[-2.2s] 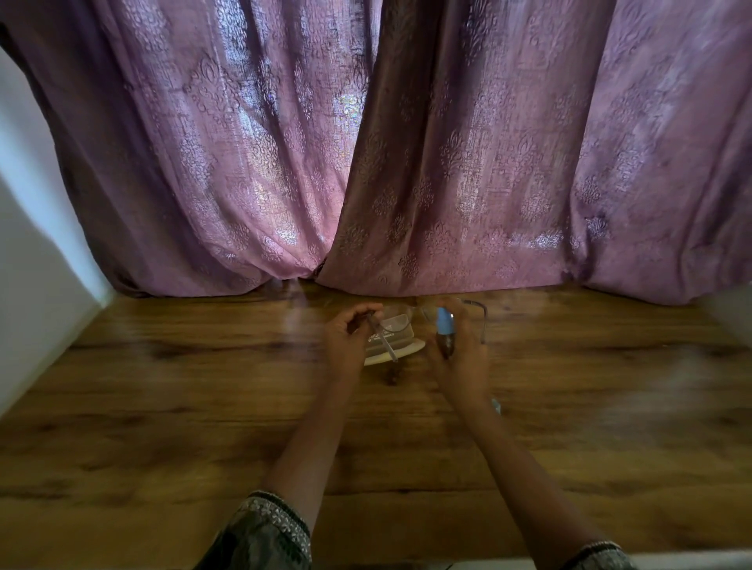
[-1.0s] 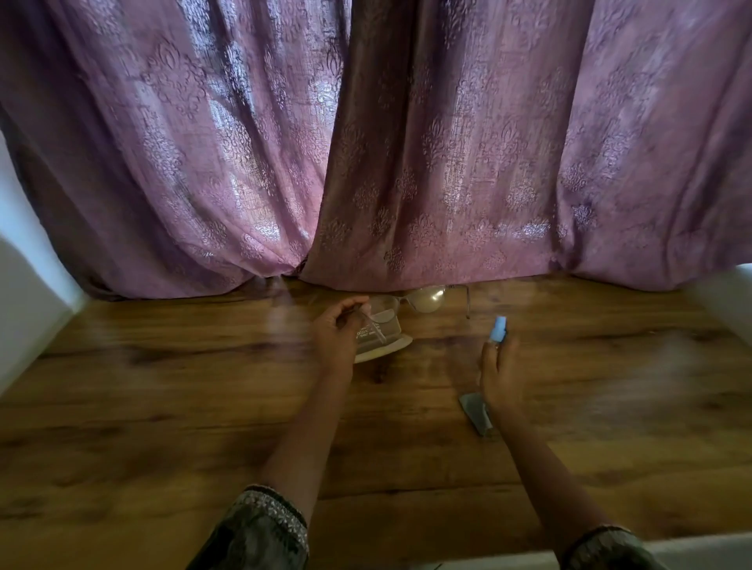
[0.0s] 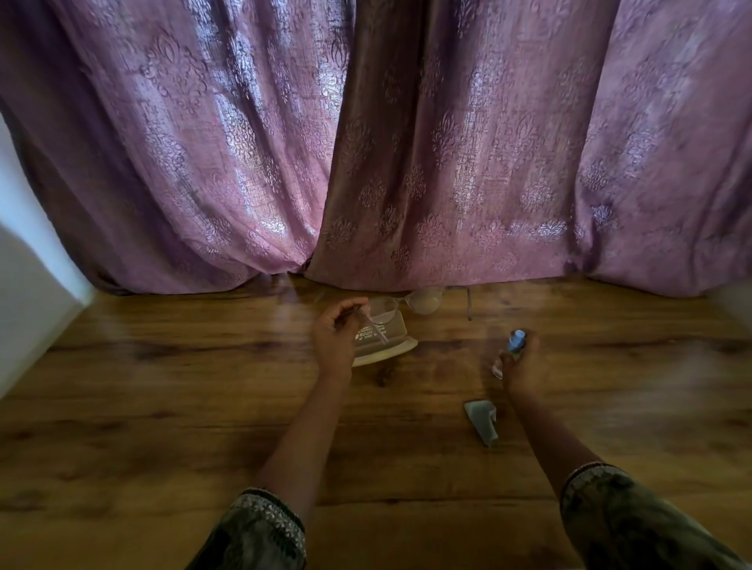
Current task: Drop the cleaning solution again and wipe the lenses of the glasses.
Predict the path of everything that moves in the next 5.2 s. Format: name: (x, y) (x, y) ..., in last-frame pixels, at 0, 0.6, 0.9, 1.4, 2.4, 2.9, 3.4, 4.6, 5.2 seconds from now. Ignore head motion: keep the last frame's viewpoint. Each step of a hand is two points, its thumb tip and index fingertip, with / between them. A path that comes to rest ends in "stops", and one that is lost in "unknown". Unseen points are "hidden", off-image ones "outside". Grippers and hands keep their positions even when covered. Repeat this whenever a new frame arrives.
clear-framed eyeglasses: (403, 302) (406, 308) (410, 313) (419, 321) (429, 321) (423, 316) stops
small grey-green cleaning cloth: (482, 420) (482, 420) (475, 420) (427, 386) (399, 349) (393, 348) (395, 342) (397, 338) (396, 335)
left hand: (364, 311)/(365, 302) (367, 316)/(369, 306) (369, 321)/(370, 310) (375, 326)/(375, 316) stops
right hand: (508, 355)/(521, 336) (492, 385)/(507, 386) (471, 421)/(491, 406) (433, 379)/(433, 367) (394, 356)/(393, 335) (392, 359)/(391, 336) (394, 361)/(393, 334) (406, 355)/(406, 328) (398, 356)/(398, 327)

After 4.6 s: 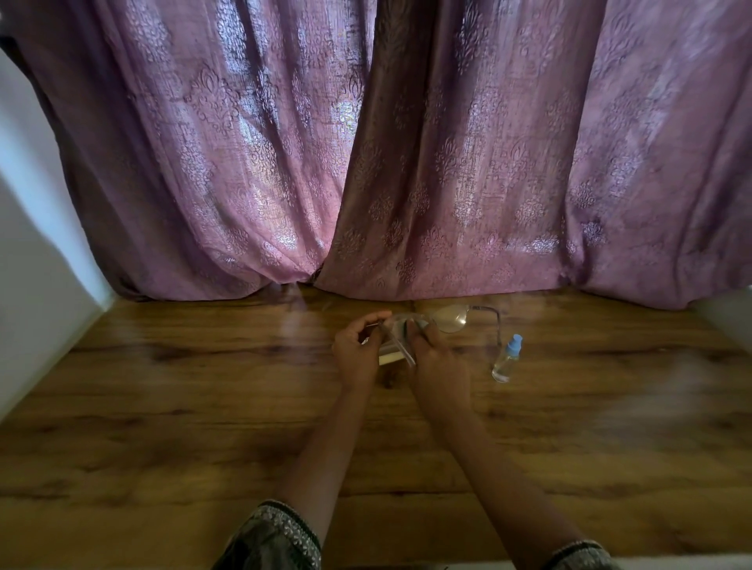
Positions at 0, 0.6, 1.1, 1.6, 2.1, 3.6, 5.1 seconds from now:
clear-framed eyeglasses: (428, 319) (424, 319) (422, 317) (418, 320) (417, 319) (408, 318) (407, 320)
small grey-green cleaning cloth: (409, 327) (408, 324) (404, 323) (399, 328) (398, 325) (395, 330) (432, 332)
left hand: (387, 323)/(390, 312) (383, 324)/(385, 313) (381, 325)/(383, 313) (379, 324)/(381, 314) (378, 323)/(380, 313) (370, 322)/(371, 311) (364, 322)/(369, 312)
right hand: (412, 354)/(413, 328) (404, 355)/(405, 327) (407, 354)/(404, 322) (404, 363)/(405, 328) (401, 362)/(399, 328) (406, 358)/(402, 330) (430, 364)/(429, 332)

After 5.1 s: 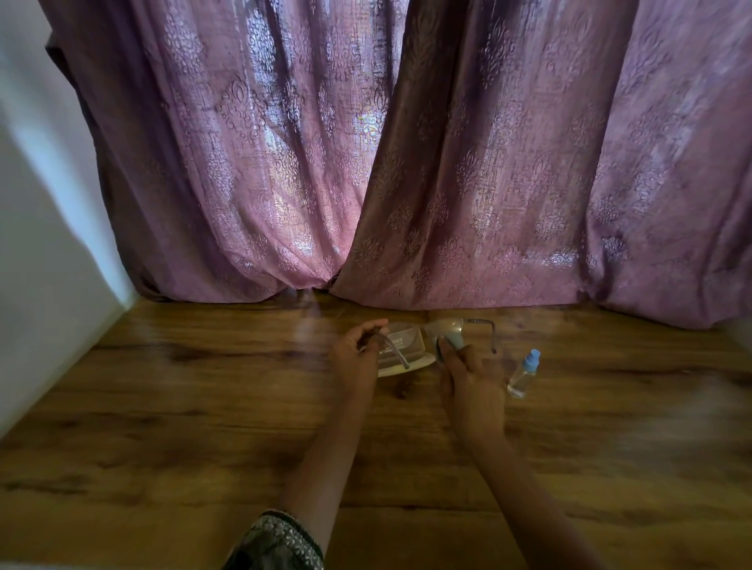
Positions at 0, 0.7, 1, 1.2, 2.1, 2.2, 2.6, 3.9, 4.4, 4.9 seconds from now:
clear-framed eyeglasses: (424, 330) (426, 329) (426, 329) (429, 329) (428, 331) (429, 331) (428, 331) (419, 327) (423, 312) (428, 324)
small grey-green cleaning cloth: (449, 343) (456, 329) (454, 343) (458, 332) (461, 340) (457, 333) (462, 339) (451, 341) (457, 351) (436, 319)
left hand: (381, 331)/(386, 320) (382, 329)/(387, 321) (380, 331)/(385, 320) (384, 331)/(389, 321) (384, 332)/(388, 322) (384, 332)/(388, 323) (384, 330)/(387, 322) (378, 331)/(384, 320) (395, 326)/(390, 320) (413, 327)/(411, 320)
right hand: (445, 376)/(446, 343) (450, 359)/(452, 329) (453, 372)/(451, 342) (453, 366)/(456, 332) (456, 370)/(457, 335) (452, 364)/(456, 330) (457, 368)/(459, 333) (449, 367)/(450, 334) (467, 363)/(462, 341) (441, 331)/(438, 308)

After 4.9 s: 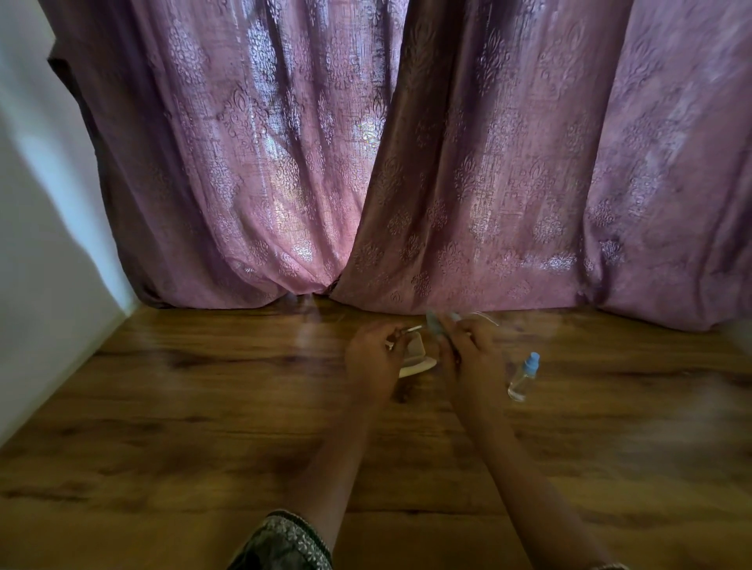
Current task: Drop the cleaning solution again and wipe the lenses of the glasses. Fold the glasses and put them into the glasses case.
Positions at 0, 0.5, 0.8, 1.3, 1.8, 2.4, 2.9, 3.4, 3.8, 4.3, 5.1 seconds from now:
clear-framed eyeglasses: (429, 328) (429, 331) (427, 334) (429, 335) (431, 329) (433, 330) (404, 312) (398, 324) (434, 350) (441, 341) (429, 337)
small grey-green cleaning cloth: (436, 323) (474, 332) (443, 340) (448, 338) (439, 335) (450, 335) (494, 367) (490, 391) (483, 370) (475, 357) (496, 351)
left hand: (414, 331)/(412, 324) (410, 334)/(411, 327) (409, 336)/(410, 329) (414, 336)/(416, 329) (417, 330)/(419, 321) (415, 331)/(415, 323) (397, 307)/(392, 300) (379, 297)/(385, 302) (373, 301)/(397, 319) (412, 326)/(411, 312) (404, 347)/(409, 338)
right hand: (441, 335)/(439, 312) (471, 327)/(472, 318) (445, 342)/(444, 324) (443, 340)/(445, 325) (437, 334)/(438, 316) (456, 329)/(456, 318) (508, 354)/(494, 366) (486, 336)/(467, 352) (484, 316)/(467, 336) (485, 313)/(466, 324) (511, 335)/(496, 332)

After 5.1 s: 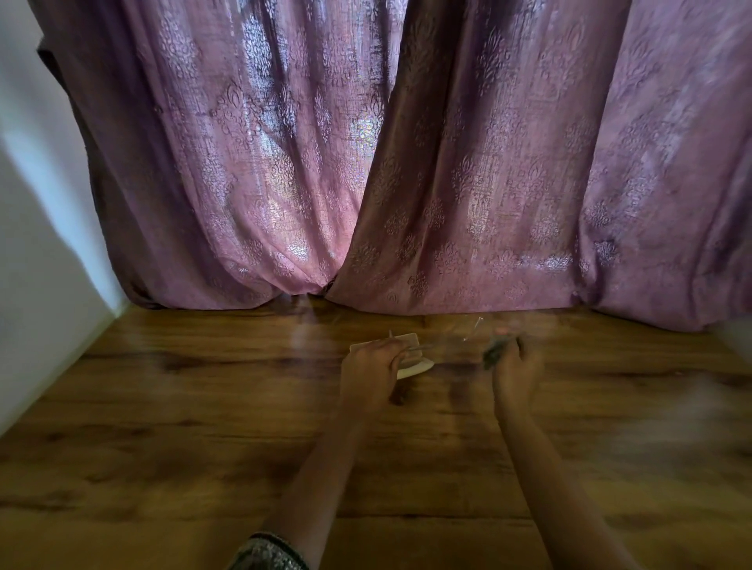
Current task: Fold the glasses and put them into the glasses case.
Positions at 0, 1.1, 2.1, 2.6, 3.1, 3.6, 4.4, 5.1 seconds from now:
small grey-green cleaning cloth: (495, 354) (457, 346) (453, 354) (435, 356) (435, 357) (443, 353) (426, 359) (456, 361)
right hand: (510, 337)/(495, 334) (461, 348)/(451, 334) (460, 351)/(453, 340) (438, 353)/(431, 343) (436, 357)/(428, 339) (454, 352)/(443, 335) (435, 353)/(427, 338) (477, 354)/(461, 340)

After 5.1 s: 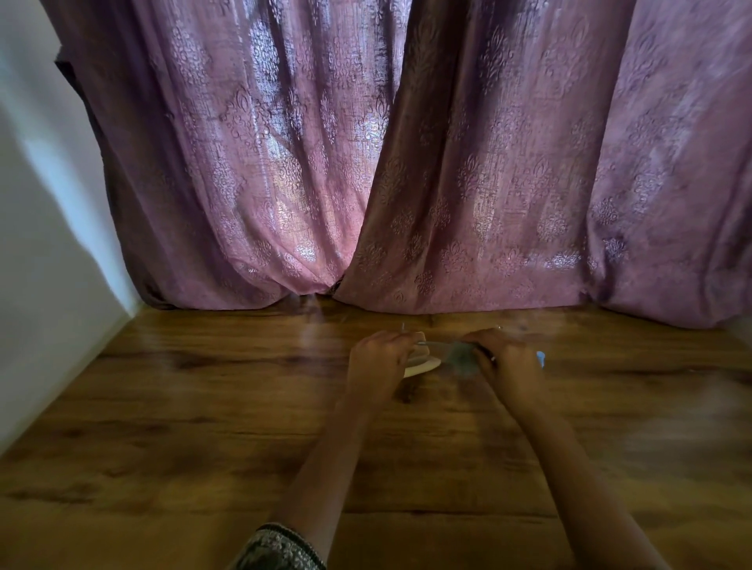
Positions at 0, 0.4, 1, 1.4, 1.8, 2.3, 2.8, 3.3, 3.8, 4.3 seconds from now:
clear-framed eyeglasses: (437, 344) (438, 339) (420, 320) (430, 329) (442, 341) (451, 346) (444, 349) (443, 349) (445, 341) (452, 323)
small grey-green cleaning cloth: (462, 357) (498, 335) (490, 416) (497, 432) stops
left hand: (413, 345)/(421, 338) (407, 340)/(416, 332) (379, 330)/(378, 322) (392, 330)/(394, 321) (402, 332)/(402, 321) (409, 336)/(405, 327) (405, 333)/(401, 315) (402, 336)/(413, 322) (410, 338)/(414, 320) (407, 317)/(413, 314)
right hand: (484, 351)/(467, 337) (518, 329)/(510, 314) (503, 408)/(498, 403) (501, 372)/(498, 370) (496, 331)/(494, 324) (502, 333)/(496, 314) (483, 345)/(479, 339) (480, 342)/(477, 337) (484, 342)/(481, 340) (497, 320)/(489, 312)

